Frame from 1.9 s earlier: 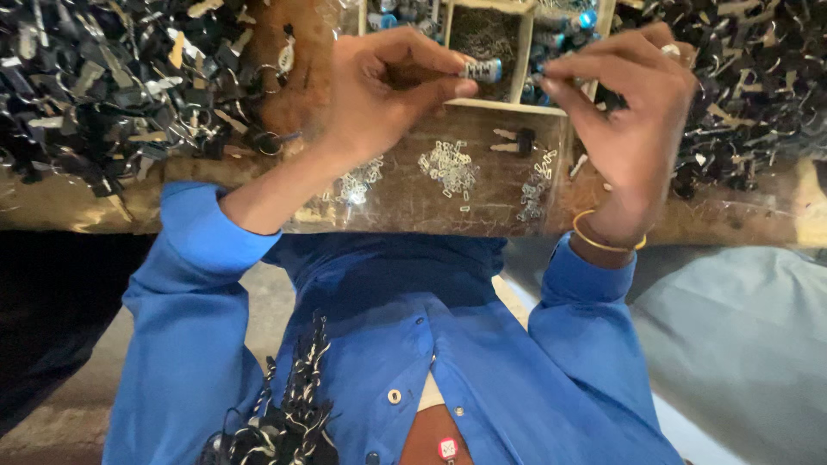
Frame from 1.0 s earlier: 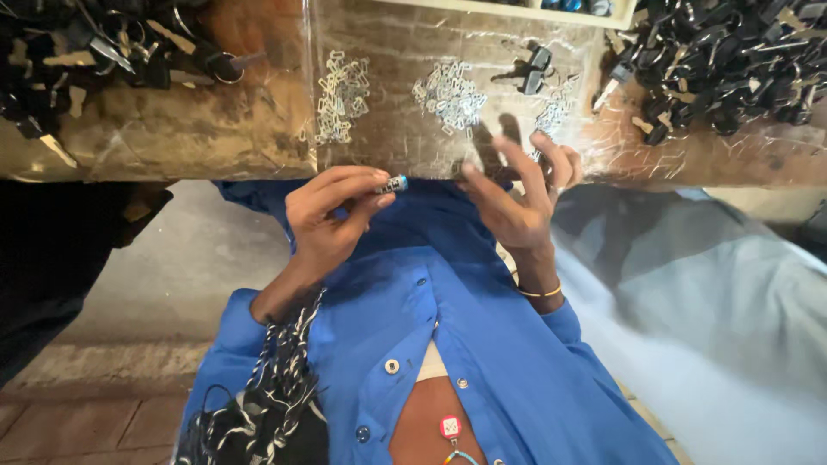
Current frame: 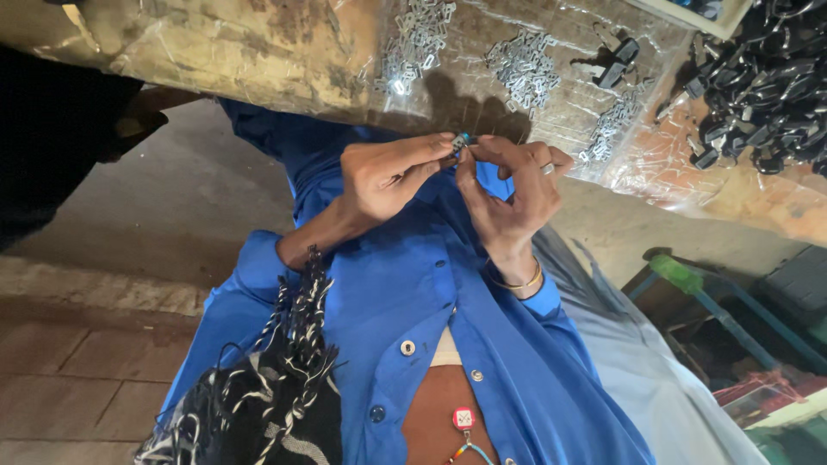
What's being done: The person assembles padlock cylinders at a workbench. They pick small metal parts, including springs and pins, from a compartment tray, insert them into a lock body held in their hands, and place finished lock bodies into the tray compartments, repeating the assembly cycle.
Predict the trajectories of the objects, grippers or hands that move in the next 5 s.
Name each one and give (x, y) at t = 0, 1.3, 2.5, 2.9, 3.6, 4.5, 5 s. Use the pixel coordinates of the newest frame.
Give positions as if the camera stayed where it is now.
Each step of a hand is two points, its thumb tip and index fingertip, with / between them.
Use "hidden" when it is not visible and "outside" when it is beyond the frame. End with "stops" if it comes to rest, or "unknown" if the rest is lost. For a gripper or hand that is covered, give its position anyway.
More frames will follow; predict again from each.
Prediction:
blue-capped lock cylinder: (460, 143) (425, 130) (434, 136) (440, 131) (356, 115) (458, 145) (447, 153)
left hand: (438, 159)/(443, 143) (414, 147)/(411, 130) (419, 155)/(418, 137) (426, 148)/(426, 129) (346, 133)/(337, 117) (438, 163)/(442, 151) (433, 165)/(433, 148)
right hand: (463, 156)/(487, 142) (440, 137)/(462, 128) (475, 141)/(483, 137) (457, 148)/(467, 144) (392, 154)/(392, 111) (461, 165)/(478, 159) (523, 170)/(552, 151)

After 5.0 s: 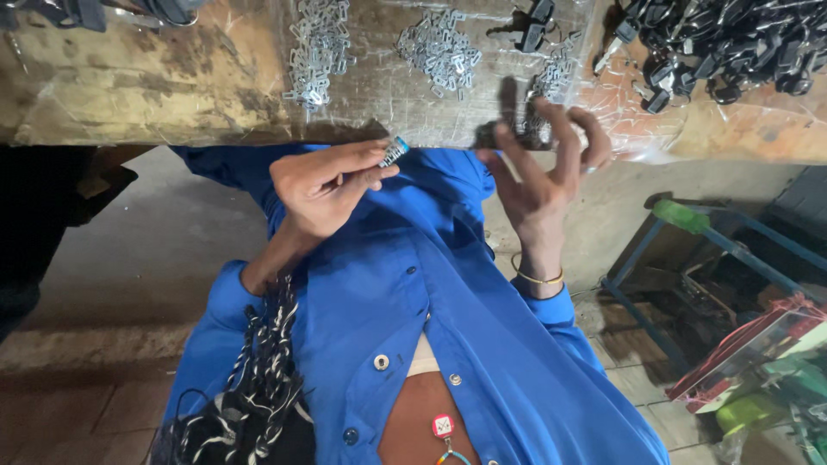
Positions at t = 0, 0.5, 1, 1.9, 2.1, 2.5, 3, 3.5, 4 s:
blue-capped lock cylinder: (393, 151) (396, 136) (398, 139) (392, 129) (393, 132) (421, 161) (395, 152) (406, 150) hidden
left hand: (382, 165)/(377, 149) (386, 155)/(380, 136) (377, 157)/(382, 146) (388, 153)/(375, 131) (377, 153)/(376, 139) (409, 180)/(407, 163) (405, 162)/(392, 138) (403, 162)/(393, 140) (412, 209)/(412, 177)
right hand: (478, 150)/(499, 127) (418, 155)/(421, 146) (410, 153)/(411, 138) (407, 146)/(407, 136) (401, 154)/(412, 142) (409, 181)/(424, 149) (578, 106)/(592, 78) (413, 162)/(420, 140) outside

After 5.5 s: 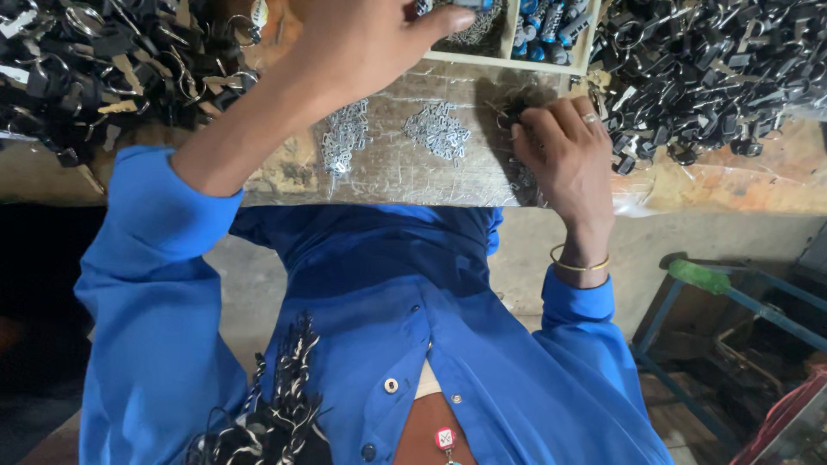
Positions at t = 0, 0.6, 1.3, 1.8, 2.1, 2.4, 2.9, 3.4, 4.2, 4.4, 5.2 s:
blue-capped lock cylinder: hidden outside outside (462, 13) (459, 16) (469, 3) (463, 12) (465, 14) (472, 15) (472, 16) (464, 19)
right hand: (522, 125)/(532, 120) (491, 22)/(492, 3) outside (489, 8)/(481, 2) (471, 12)/outside outside (480, 10)/outside (475, 8)/outside outside outside (479, 7)/(486, 6)

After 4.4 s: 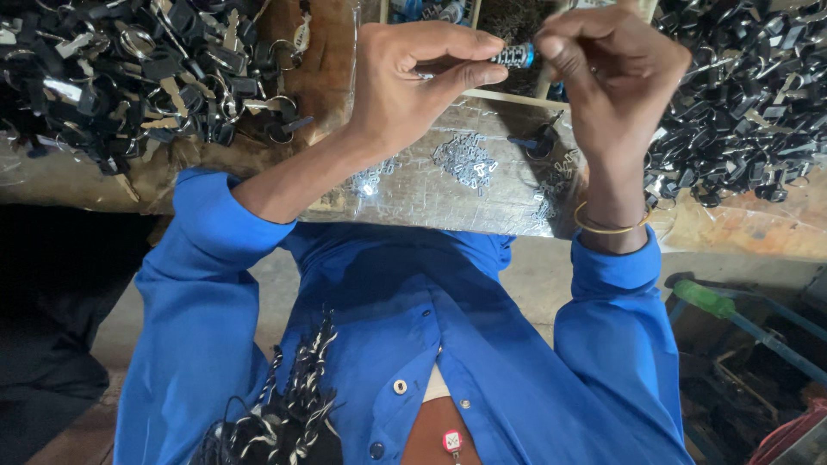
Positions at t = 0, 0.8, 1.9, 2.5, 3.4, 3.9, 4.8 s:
right hand: (546, 35)/(559, 26) (522, 51)/(530, 53) (534, 58)/(527, 56) (507, 64)/(522, 49) (519, 54)/(530, 53) (530, 58)/(527, 46) (517, 60)/(519, 47)

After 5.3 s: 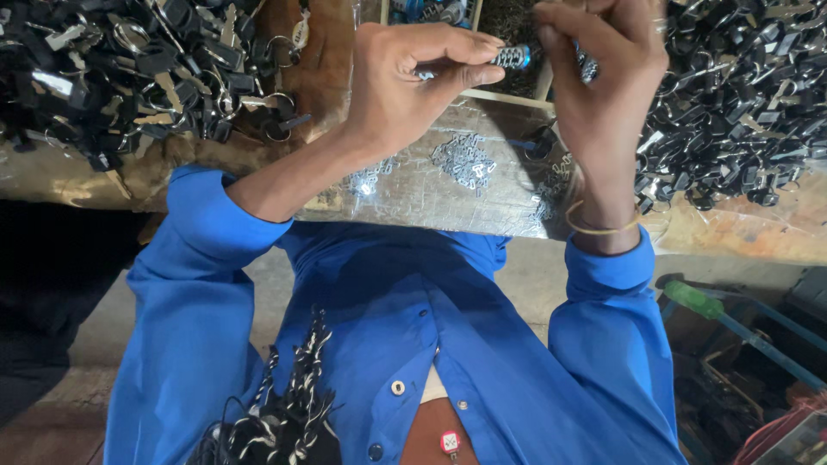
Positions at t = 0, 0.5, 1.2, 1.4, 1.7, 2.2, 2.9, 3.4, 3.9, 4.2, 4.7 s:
blue-capped lock cylinder: (510, 57) (510, 55) (500, 58) (511, 55) (510, 57) (503, 59) (509, 46) (423, 175) (417, 223) (422, 219) (427, 216)
left hand: (492, 67)/(489, 53) (492, 66)/(490, 49) (492, 67)/(489, 50) (492, 67)/(490, 52) (490, 68)/(488, 53) (492, 70)/(488, 53) (490, 65)/(487, 44) (411, 184)/(401, 168) (410, 235)/(402, 221) (416, 232)/(408, 218) (415, 229)/(412, 216)
right hand: (541, 47)/(538, 29) (546, 44)/(553, 36) (520, 56)/(524, 48) (547, 44)/(541, 25) (538, 56)/(538, 40) (533, 68)/(530, 52) (556, 142)/(563, 128) (498, 223)/(520, 203) (482, 241)/(483, 239) (455, 238)/(459, 232) (433, 227)/(441, 218)

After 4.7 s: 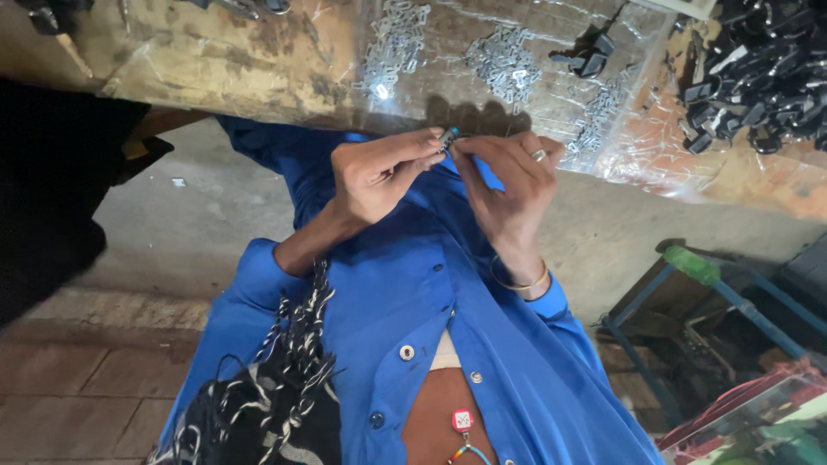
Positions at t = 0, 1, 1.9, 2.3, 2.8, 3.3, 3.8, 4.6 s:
blue-capped lock cylinder: (447, 139) (430, 137) (449, 142) (443, 137) (451, 139) (460, 150) (449, 137) (439, 136)
left hand: (432, 154)/(430, 137) (421, 156)/(414, 137) (440, 160)/(433, 142) (434, 156)/(428, 139) (434, 157)/(434, 138) (442, 166)/(443, 150) (434, 158)/(433, 136) (425, 154)/(423, 133)
right hand: (454, 153)/(465, 141) (481, 143)/(488, 132) (519, 141)/(555, 109) (485, 171)/(492, 167) (458, 152)/(474, 145) (482, 158)/(495, 138) (466, 166)/(481, 162) (473, 161)/(491, 139)

